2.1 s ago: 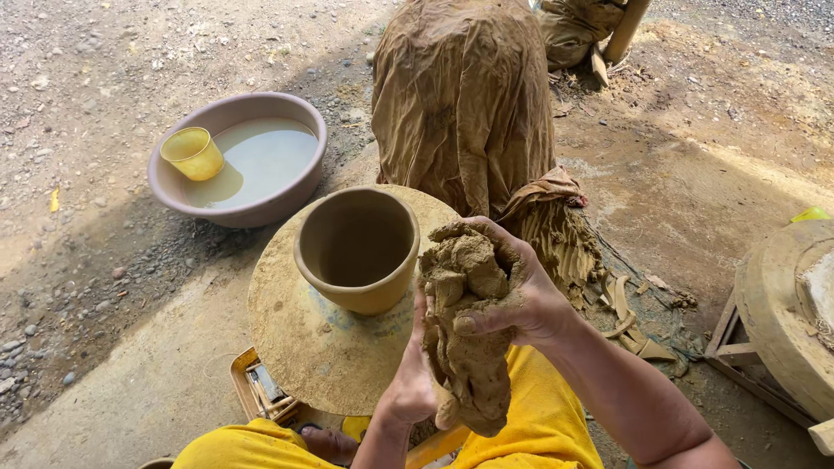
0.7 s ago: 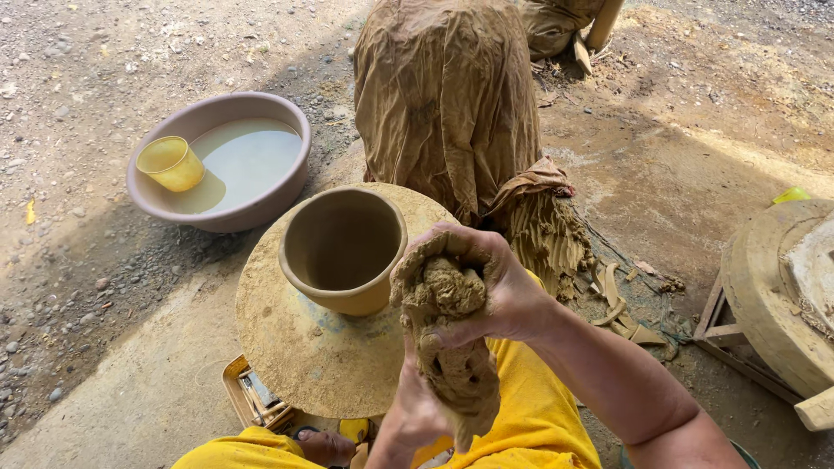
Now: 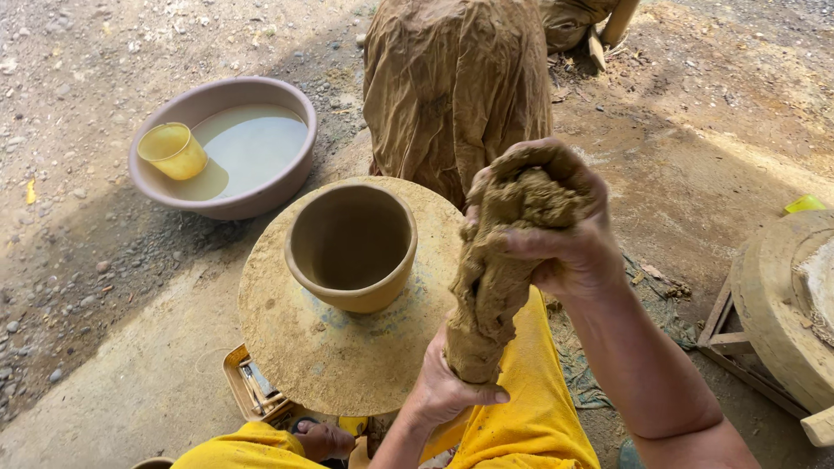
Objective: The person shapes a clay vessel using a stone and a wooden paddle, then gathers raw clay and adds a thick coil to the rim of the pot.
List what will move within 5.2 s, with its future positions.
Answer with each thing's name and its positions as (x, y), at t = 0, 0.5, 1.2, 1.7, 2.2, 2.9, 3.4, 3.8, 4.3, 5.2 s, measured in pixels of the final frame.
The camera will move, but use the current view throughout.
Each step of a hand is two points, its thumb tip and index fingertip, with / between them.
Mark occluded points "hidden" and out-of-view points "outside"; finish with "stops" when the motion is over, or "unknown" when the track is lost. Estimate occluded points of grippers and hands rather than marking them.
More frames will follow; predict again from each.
thick clay coil: (498, 271) (458, 250) (452, 245) (450, 240) (436, 224) (437, 201) (431, 191) (422, 188) (421, 191) (410, 250)
open clay pot: (352, 248) (352, 248) (352, 248) (352, 248) (347, 239) (345, 238) (341, 237) (340, 243) (341, 241) (339, 234)
round pottery wheel: (357, 297) (357, 297) (357, 297) (357, 297) (357, 297) (357, 282) stops
left hand: (508, 406)/(477, 306) (361, 326)/(362, 267) (342, 305)/(334, 296) (349, 319)/(311, 231) (364, 329)/(366, 217) (389, 304)/(385, 206) (409, 302)/(385, 186) (425, 288)/(375, 189) (396, 269)/(377, 193) (378, 333)/(391, 207)
right hand: (511, 235)/(516, 170) (517, 202)/(517, 189) (521, 199)/(515, 184) (507, 184)/(504, 175) (476, 165)/(475, 154) (461, 146)/(461, 134) (450, 135)/(449, 126) (437, 126)/(444, 111) (433, 126)/(442, 110) (456, 186)/(475, 160)

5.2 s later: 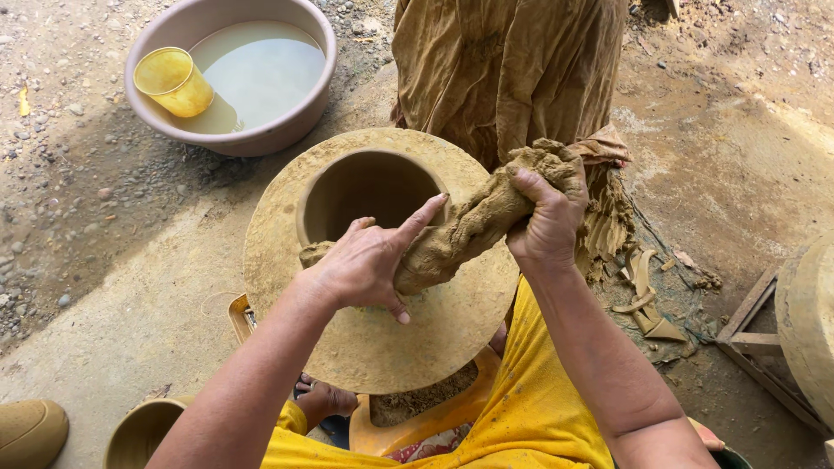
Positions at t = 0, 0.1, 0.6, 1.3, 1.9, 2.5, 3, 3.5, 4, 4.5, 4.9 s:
thick clay coil: (453, 241) (449, 240) (433, 245) (428, 251) (439, 236) (446, 223) (449, 219) (447, 231) (418, 260) (407, 271) (368, 256)
left hand: (408, 325)/(439, 188) (404, 324)/(433, 196) (395, 323)/(425, 191) (409, 312)/(432, 183) (439, 297)/(438, 165) (456, 272)/(427, 146) (437, 246)/(413, 156) (433, 270)/(428, 169) (411, 316)/(432, 185) (407, 313)/(428, 185) (404, 285)/(416, 186)
right hand: (518, 174)/(546, 145) (510, 173)/(537, 145) (498, 178)/(520, 154) (497, 169)/(514, 154) (493, 147)/(508, 137) (469, 130)/(486, 119) (492, 115)/(466, 111) (500, 157)/(489, 141) (478, 205)/(486, 188) (458, 207)/(466, 187) (449, 190)/(452, 178)

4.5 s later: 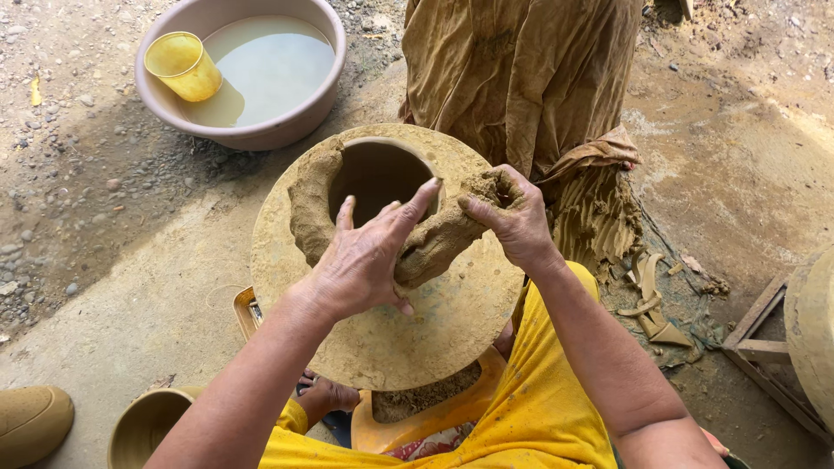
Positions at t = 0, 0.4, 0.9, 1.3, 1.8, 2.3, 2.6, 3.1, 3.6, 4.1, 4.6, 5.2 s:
thick clay coil: (412, 264) (373, 249) (328, 246) (322, 239) (325, 243) (310, 236) (308, 231) (306, 223) (305, 209) (304, 202) (303, 197) (311, 189)
left hand: (410, 307)/(435, 178) (408, 279)/(423, 179) (411, 270)/(423, 167) (431, 280)/(415, 151) (438, 277)/(416, 151) (410, 262)/(407, 156) (403, 255)/(414, 158) (435, 277)/(415, 147) (429, 269)/(412, 151) (405, 251)/(413, 155) (401, 239)/(422, 157) (412, 253)/(426, 160)
right hand: (465, 201)/(473, 181) (455, 183)/(458, 172) (496, 160)/(486, 130) (467, 219)/(501, 195) (465, 235)/(500, 216) (476, 252)/(518, 241) (491, 208)/(530, 192) (480, 229)/(511, 208) (481, 247)/(522, 231) (478, 219)/(512, 194) (472, 247)/(510, 224) (492, 219)/(529, 198)

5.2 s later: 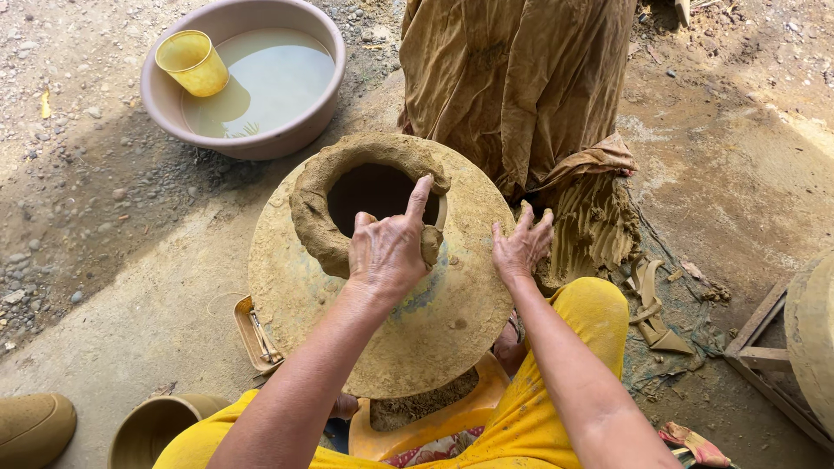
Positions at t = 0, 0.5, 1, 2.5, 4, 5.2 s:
thick clay coil: (310, 202) (309, 204) (306, 189) (335, 155) (406, 163) (424, 204)
left hand: (410, 262)/(421, 172) (426, 286)/(418, 172) (431, 269)/(416, 165) (433, 224)/(396, 227) (432, 240)/(397, 240) (410, 241)/(388, 252)
right hand: (491, 228)/(526, 206) (479, 253)/(512, 232) (471, 268)/(507, 245) (454, 220)/(449, 213) (458, 242)/(451, 233) (451, 290)/(453, 249)

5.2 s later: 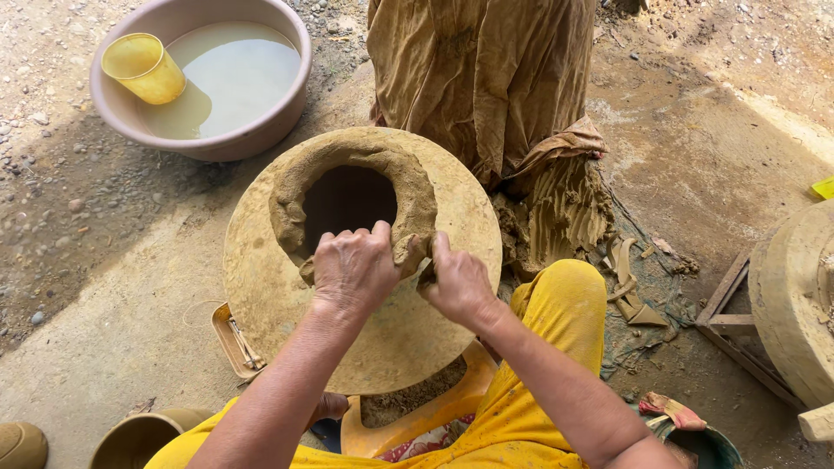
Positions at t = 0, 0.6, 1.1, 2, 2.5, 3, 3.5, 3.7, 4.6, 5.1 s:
thick clay coil: (410, 195) (419, 219) (418, 212) (421, 207) (420, 207) (424, 206) (425, 206) (424, 207) (428, 207) (379, 151)
left hand: (398, 234)/(376, 246) (393, 265)/(379, 249) (422, 233)/(395, 232) (386, 231)/(367, 202) (360, 211)/(342, 173) (399, 269)/(397, 232) (396, 272)/(395, 213) (403, 274)/(396, 200) (441, 245)/(412, 178) (432, 214)/(414, 156)
right hand: (441, 281)/(440, 240) (450, 230)/(447, 181) (417, 291)/(433, 248) (435, 286)/(401, 244) (427, 243)/(420, 223) (410, 289)/(398, 259) (399, 265)/(445, 176) (408, 266)/(462, 175) (452, 251)/(480, 218) (464, 210)/(450, 188)

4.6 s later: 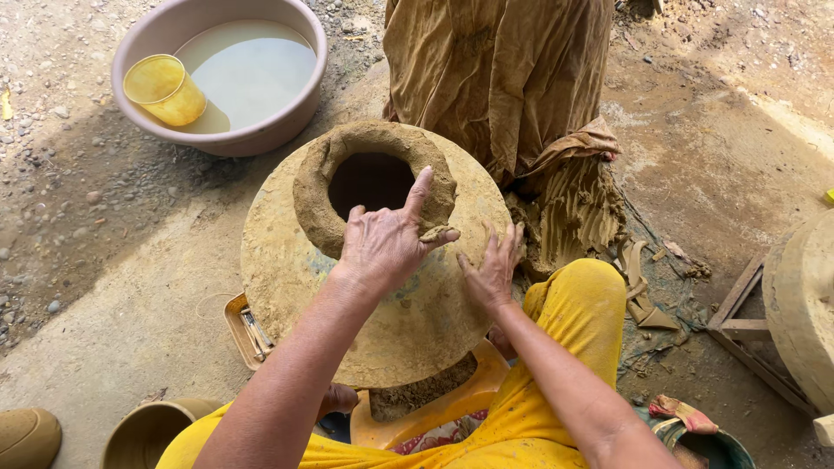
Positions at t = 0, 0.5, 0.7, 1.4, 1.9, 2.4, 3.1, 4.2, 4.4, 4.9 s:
thick clay coil: (437, 202) (389, 147) (380, 140) (373, 242) (368, 247) (371, 247) (427, 210) (414, 248) (412, 253) (400, 263)
open clay pot: (374, 193) (371, 193) (366, 192) (364, 200) (367, 205) (372, 202) (375, 207) (376, 215) stops
left hand: (449, 239)/(421, 173) (441, 208)/(424, 152) (438, 201)/(421, 148) (299, 187)/(251, 167) (325, 190)/(276, 172) (322, 185)/(286, 168) (386, 171)/(384, 89) (395, 165)/(412, 103) (401, 143)/(428, 99) (402, 150)/(428, 106)
right hand: (459, 248)/(487, 216) (472, 207)/(458, 184) (452, 251)/(447, 230) (439, 318)/(460, 302) (420, 245)/(415, 185) (455, 250)/(446, 184) (460, 295)/(472, 251) (466, 292)/(468, 254) (463, 278)/(467, 241) (468, 275)/(471, 242)

